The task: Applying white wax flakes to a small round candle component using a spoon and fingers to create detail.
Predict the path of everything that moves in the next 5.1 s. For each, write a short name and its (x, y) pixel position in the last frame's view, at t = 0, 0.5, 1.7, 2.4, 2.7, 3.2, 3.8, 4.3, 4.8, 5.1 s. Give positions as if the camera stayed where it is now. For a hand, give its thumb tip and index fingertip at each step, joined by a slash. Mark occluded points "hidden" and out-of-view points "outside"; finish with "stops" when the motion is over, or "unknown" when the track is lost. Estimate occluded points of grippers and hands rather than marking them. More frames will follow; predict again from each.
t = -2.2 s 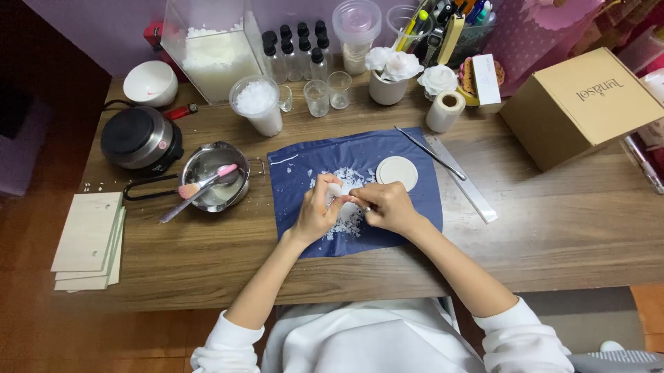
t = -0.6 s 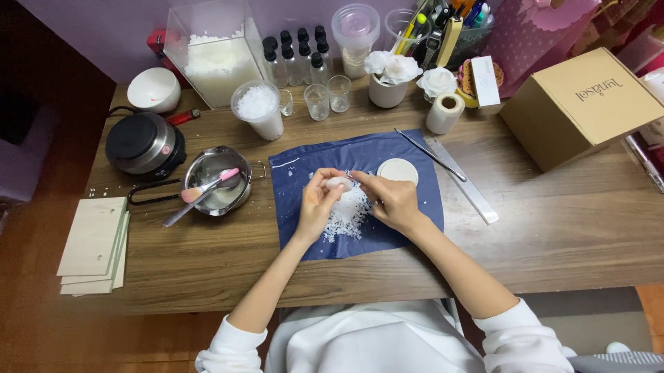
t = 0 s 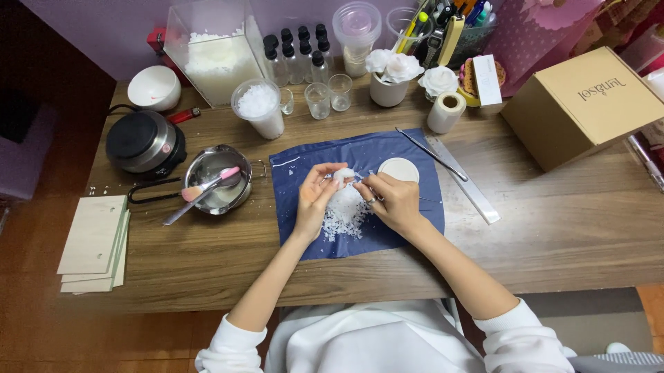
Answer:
small white wax piece: (343, 176) (343, 174) (336, 184) (332, 186) (336, 189) (333, 188) (334, 188) (333, 189) stops
thin metal sculpting tool: (386, 191) (379, 188) (368, 196) stops
left hand: (338, 179)/(339, 164) (336, 177)/(343, 166) (346, 190)/(345, 174) (351, 189)/(339, 173) (348, 190)/(345, 178) (343, 188)/(340, 178) (348, 191)/(344, 178) (346, 189)/(343, 179) (341, 188)/(341, 186) (342, 183)/(341, 186)
right hand: (358, 184)/(362, 187) (359, 183)/(352, 176) (355, 196)/(339, 183) (353, 196)/(347, 196) (351, 196)/(345, 200) (350, 196)/(348, 214) (350, 200)/(348, 214) (351, 197)/(346, 203) (348, 196)/(345, 198) (353, 194)/(349, 193)

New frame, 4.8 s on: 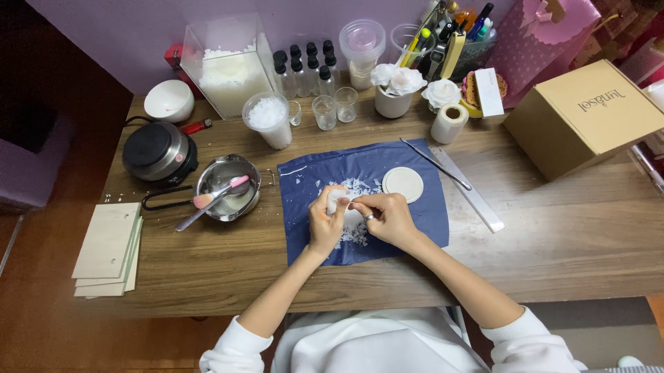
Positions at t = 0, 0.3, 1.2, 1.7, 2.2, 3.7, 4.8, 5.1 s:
small white wax piece: (336, 200) (335, 198) (344, 196) (349, 201) (347, 192) (345, 203) (349, 201) (347, 191)
left hand: (346, 196)/(347, 194) (347, 191)/(347, 194) (356, 201)/(347, 188) (363, 210)/(363, 189) (353, 197)/(356, 172) (356, 205)/(353, 197) (367, 208)/(364, 195) (360, 204)/(356, 181)
right hand: (354, 204)/(350, 206) (358, 202)/(355, 201) (357, 204)/(361, 216) (356, 209)/(366, 224) (359, 200)/(359, 210) (356, 208)/(360, 220) (358, 203)/(356, 217) (360, 198)/(350, 193)

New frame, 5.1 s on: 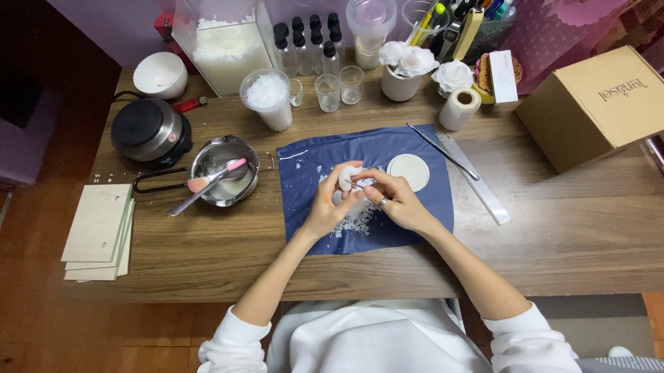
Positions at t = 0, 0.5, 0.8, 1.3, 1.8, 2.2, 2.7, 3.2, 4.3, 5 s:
small white wax piece: (350, 177) (344, 183) (342, 186) (340, 189) (345, 187) (343, 187) (342, 190) (344, 184) (347, 192) (342, 188)
left hand: (363, 191)/(359, 167) (357, 189)/(353, 168) (357, 189)/(353, 172) (353, 188)/(350, 176) (367, 201)/(352, 178) (362, 197)/(353, 178) (360, 191)/(355, 179) (359, 192)/(354, 176) (365, 205)/(358, 188) (360, 197)/(353, 180)
right hand: (364, 185)/(353, 180) (357, 190)/(342, 182) (360, 196)/(345, 184) (358, 197)/(345, 189) (358, 199)/(344, 185) (361, 198)/(348, 188) (360, 197)/(346, 191) (363, 196)/(347, 187) (363, 201)/(347, 197) (357, 198)/(351, 193)

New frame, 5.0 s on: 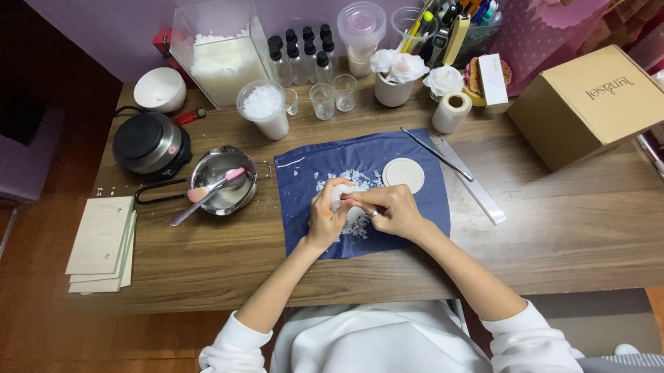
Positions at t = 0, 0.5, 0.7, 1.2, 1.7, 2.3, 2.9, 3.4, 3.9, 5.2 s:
left hand: (356, 201)/(349, 185) (355, 199)/(349, 184) (356, 198)/(349, 183) (355, 197)/(349, 185) (355, 195)/(350, 188) (348, 194)/(351, 178) (348, 190)/(353, 174) (358, 195)/(351, 187) (356, 192)/(351, 185) (367, 208)/(339, 175)
right hand: (354, 202)/(348, 198) (355, 201)/(349, 196) (354, 201)/(349, 196) (357, 201)/(349, 197) (357, 198)/(348, 195) (358, 193)/(352, 187) (357, 193)/(353, 199) (356, 198)/(358, 209) (353, 199)/(356, 215) (358, 194)/(365, 208)

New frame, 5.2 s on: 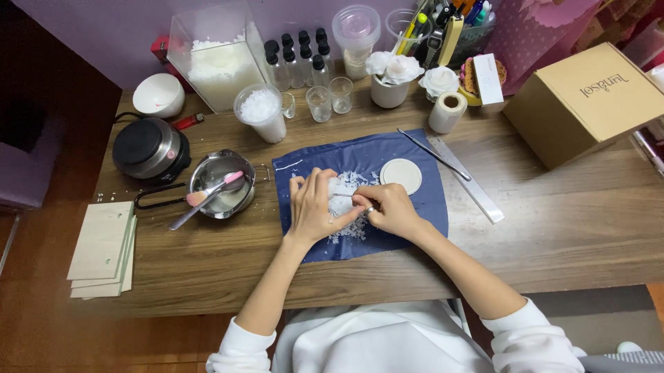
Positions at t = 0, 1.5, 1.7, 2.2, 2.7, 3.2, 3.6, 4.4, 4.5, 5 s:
left hand: (364, 208)/(336, 177) (339, 195)/(340, 172) (338, 187)/(343, 173) (350, 198)/(346, 167) (356, 203)/(349, 177) (357, 200)/(348, 177) (355, 201)/(345, 182) (356, 204)/(345, 186) (354, 201)/(348, 190) (361, 208)/(345, 187)
right hand: (356, 195)/(362, 208) (357, 192)/(351, 191) (359, 190)/(350, 182) (357, 196)/(349, 179) (356, 200)/(347, 186) (354, 203)/(346, 188) (356, 202)/(346, 191) (356, 203)/(348, 198) (358, 202)/(349, 199) (356, 206)/(345, 193)

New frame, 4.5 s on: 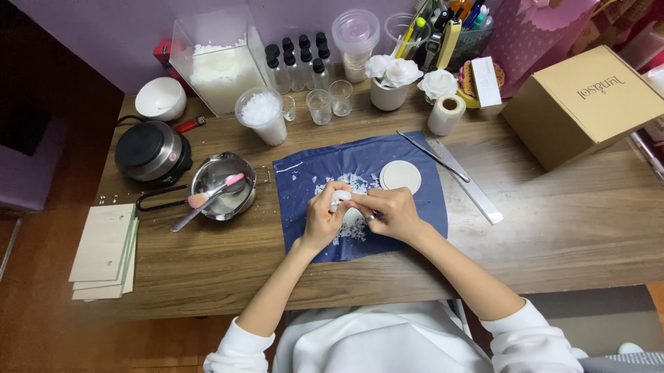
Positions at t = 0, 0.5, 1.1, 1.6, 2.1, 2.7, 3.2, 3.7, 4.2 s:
left hand: (353, 202)/(347, 191) (361, 209)/(345, 188) (355, 203)/(349, 191) (351, 197)/(350, 194) (357, 200)/(349, 185) (360, 203)/(351, 177) (355, 200)/(346, 182) stops
right hand: (357, 203)/(349, 200) (356, 207)/(345, 194) (357, 203)/(347, 198) (356, 202)/(347, 198) (358, 194)/(350, 185) (357, 202)/(349, 188) (355, 202)/(346, 185) (357, 200)/(350, 193) (355, 200)/(351, 201)

